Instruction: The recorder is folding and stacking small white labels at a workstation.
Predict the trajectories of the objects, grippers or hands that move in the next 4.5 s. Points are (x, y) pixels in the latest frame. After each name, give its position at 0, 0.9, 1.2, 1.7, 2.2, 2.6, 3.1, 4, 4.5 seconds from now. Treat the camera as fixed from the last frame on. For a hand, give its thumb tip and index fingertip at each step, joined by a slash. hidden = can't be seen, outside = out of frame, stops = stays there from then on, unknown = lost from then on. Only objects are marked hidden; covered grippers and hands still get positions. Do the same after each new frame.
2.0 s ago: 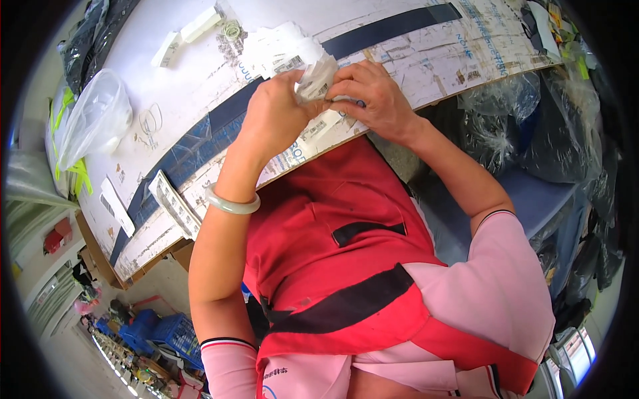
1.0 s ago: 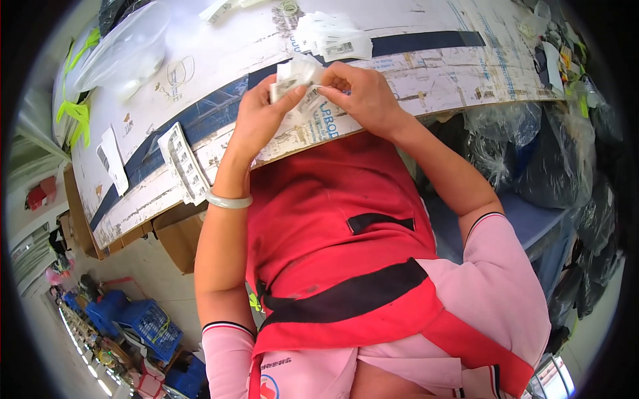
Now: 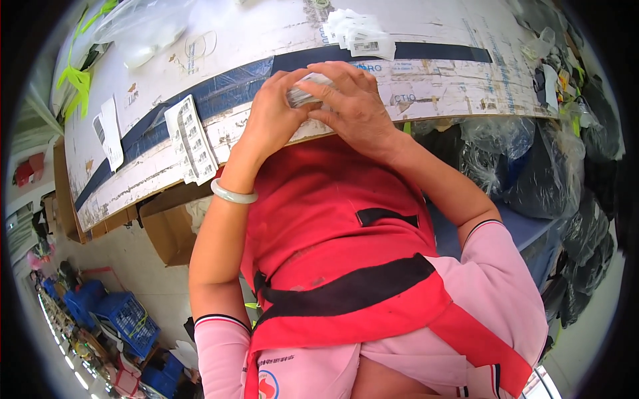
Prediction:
stack of white barcode labels: (309, 91) (309, 91) (309, 91) (316, 92) (309, 96) (306, 93) (309, 98) (320, 92) (328, 89)
left hand: (313, 104)/(308, 72) (318, 105)/(298, 65) (317, 108)/(295, 65) (312, 108)/(301, 64) (306, 111)/(297, 64) (304, 109)/(285, 65) (281, 96)/(271, 68) (322, 107)/(307, 59) (321, 107)/(307, 60)
right hand: (317, 111)/(305, 86) (321, 116)/(300, 88) (313, 119)/(296, 83) (326, 107)/(315, 71) (323, 125)/(308, 86) (318, 107)/(309, 78) (315, 107)/(308, 82) (332, 123)/(315, 82) (341, 78)/(340, 46)

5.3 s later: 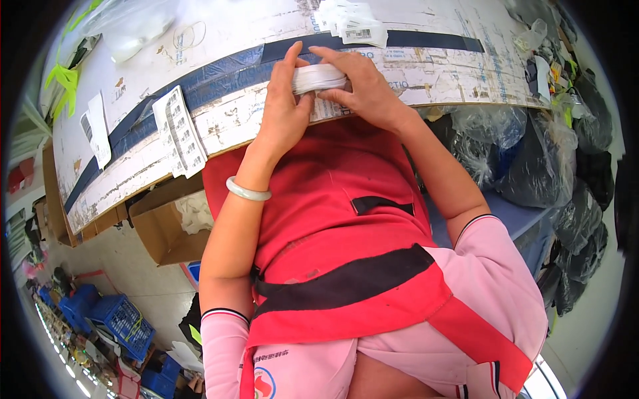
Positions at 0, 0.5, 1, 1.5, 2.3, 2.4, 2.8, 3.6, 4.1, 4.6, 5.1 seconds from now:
stack of white barcode labels: (319, 78) (316, 81) (325, 80) (329, 83) (259, 83) (249, 83) (223, 85) (229, 73) (225, 84) (223, 88) (245, 92)
thin rubber band: hidden hidden hidden hidden hidden hidden (242, 30) (267, 49) (252, 74) (259, 83) (262, 89)
left hand: (309, 95)/(303, 46) (269, 56)/(262, 42) (321, 95)/(310, 54) (324, 96)/(322, 65) (262, 96)/(253, 81) (253, 93)/(247, 85) (216, 86)/(234, 80) (217, 74)/(237, 70) (214, 85)/(231, 76) (209, 93)/(228, 79) (242, 96)/(249, 86)
right hand: (323, 93)/(313, 54) (317, 98)/(312, 60) (331, 99)/(322, 59) (358, 47)/(341, 35) (241, 33)/(240, 28) (231, 34)/(233, 29) (241, 32)/(247, 33) (265, 54)/(267, 62) (255, 72)/(261, 66) (262, 84)/(265, 84) (265, 90)/(267, 92)

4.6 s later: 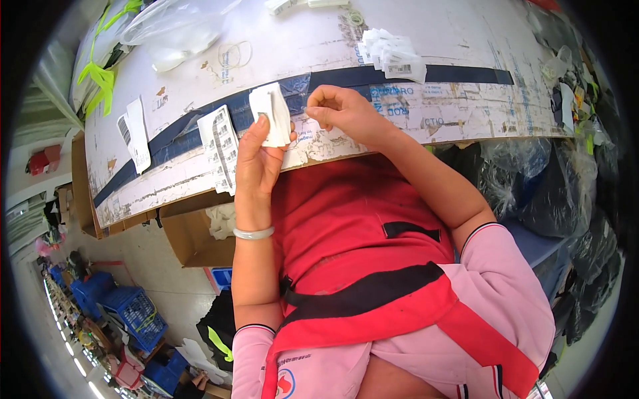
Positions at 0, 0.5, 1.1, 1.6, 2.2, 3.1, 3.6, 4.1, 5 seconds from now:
stack of white barcode labels: (271, 115) (292, 121) (287, 148) (289, 149) (313, 169) (306, 144) (317, 166) (335, 171) (314, 136)
thin rubber band: (306, 113) (309, 119) (310, 129) (320, 125) (320, 136) (325, 159) hidden hidden hidden
left hand: (258, 119)/(275, 106) (290, 125)/(295, 114) (269, 156)/(297, 133) (276, 155)/(297, 133) (301, 179)/(323, 153) (300, 147)/(307, 136) (299, 175)/(318, 153) (334, 185)/(335, 164) (317, 144)/(305, 124)
right hand: (309, 115)/(311, 114) (312, 121)/(313, 122) (316, 132)/(315, 140) (324, 131)/(316, 140) (320, 141)/(317, 146) (337, 157)/(336, 159) (333, 151)/(328, 152) (344, 147)/(340, 155) (326, 191)/(310, 175)

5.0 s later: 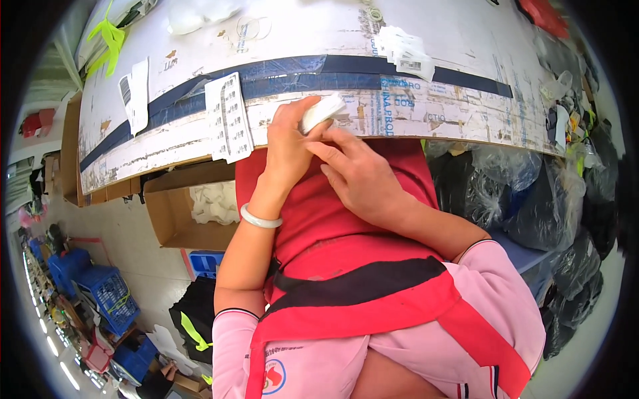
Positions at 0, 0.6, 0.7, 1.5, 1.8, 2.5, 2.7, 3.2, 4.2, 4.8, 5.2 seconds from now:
stack of white barcode labels: (404, 53) (404, 53) (404, 53) (404, 53) (401, 51) (395, 49) (393, 54) (401, 74) (408, 75) (397, 76) (407, 79)
left hand: (323, 122)/(314, 102) (317, 125)/(322, 83) (313, 127)/(317, 82) (314, 128)/(310, 88) (311, 115)/(309, 82) (385, 58)/(387, 18) (388, 62)/(385, 40) (394, 83)/(396, 59) (403, 90)/(395, 65) (394, 91)/(390, 62) (400, 93)/(396, 65)
right hand: (329, 166)/(316, 147) (333, 117)/(325, 99) (332, 121)/(323, 101) (340, 118)/(330, 83) (408, 57)/(408, 25) (395, 65)/(391, 39) (396, 70)/(393, 46) (403, 87)/(403, 61) (438, 59)/(421, 47) (392, 103)/(397, 67) (447, 63)/(426, 48)

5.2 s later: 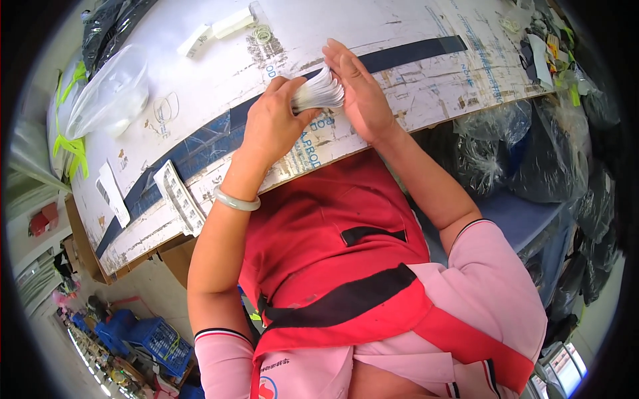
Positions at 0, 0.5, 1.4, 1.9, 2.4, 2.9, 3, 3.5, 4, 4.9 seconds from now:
stack of white barcode labels: (249, 167) (249, 167) (249, 167) (249, 167) (249, 167) (249, 167) (249, 167) (249, 167) (243, 150) (239, 171)
stack of white barcode labels: (318, 93) (317, 93) (318, 95) (323, 90) (238, 87) (155, 180) (157, 180) (222, 210) (220, 181) (194, 192)
right hand: (351, 55)/(329, 45) (323, 112)/(311, 72) (346, 51)/(326, 44) (331, 101)/(322, 75) (299, 70)/(295, 66) (217, 114)/(220, 108) (216, 111)/(220, 107) (259, 112)/(250, 101) (259, 155)/(235, 134) (259, 91)/(254, 84)

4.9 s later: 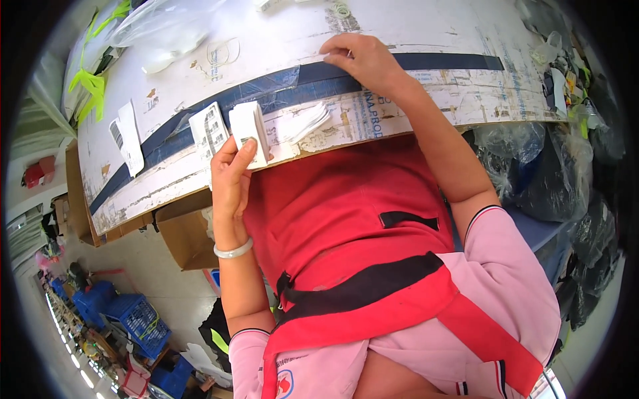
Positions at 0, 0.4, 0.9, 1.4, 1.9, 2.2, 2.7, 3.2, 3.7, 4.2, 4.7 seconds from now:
stack of white barcode labels: (249, 134) (245, 143) (252, 148) (253, 147) (295, 170) (294, 170) (290, 172) (295, 163) (305, 161) (295, 160) (310, 161)
thin rubber band: hidden hidden (279, 58) (287, 75) (322, 131) (323, 138) (317, 163) (315, 145) (326, 140) (317, 144) hidden
left hand: (249, 142)/(255, 128) (243, 152)/(250, 138) (249, 156)/(259, 144) (255, 159)/(259, 135) (293, 184)/(304, 164) (292, 178)/(304, 154) (287, 188)/(299, 162) (296, 178)/(303, 159) (314, 175)/(311, 150) (295, 176)/(304, 151) (308, 175)/(314, 151)
right hand: (332, 57)/(327, 50) (364, 52)/(364, 48) (284, 62)/(283, 57) (286, 89)/(293, 86) (326, 134)/(331, 134) (328, 144)/(332, 145) (322, 151)/(321, 158) (319, 135)/(318, 145) (333, 126)/(332, 137) (325, 136)/(301, 140) (327, 146)/(305, 149)

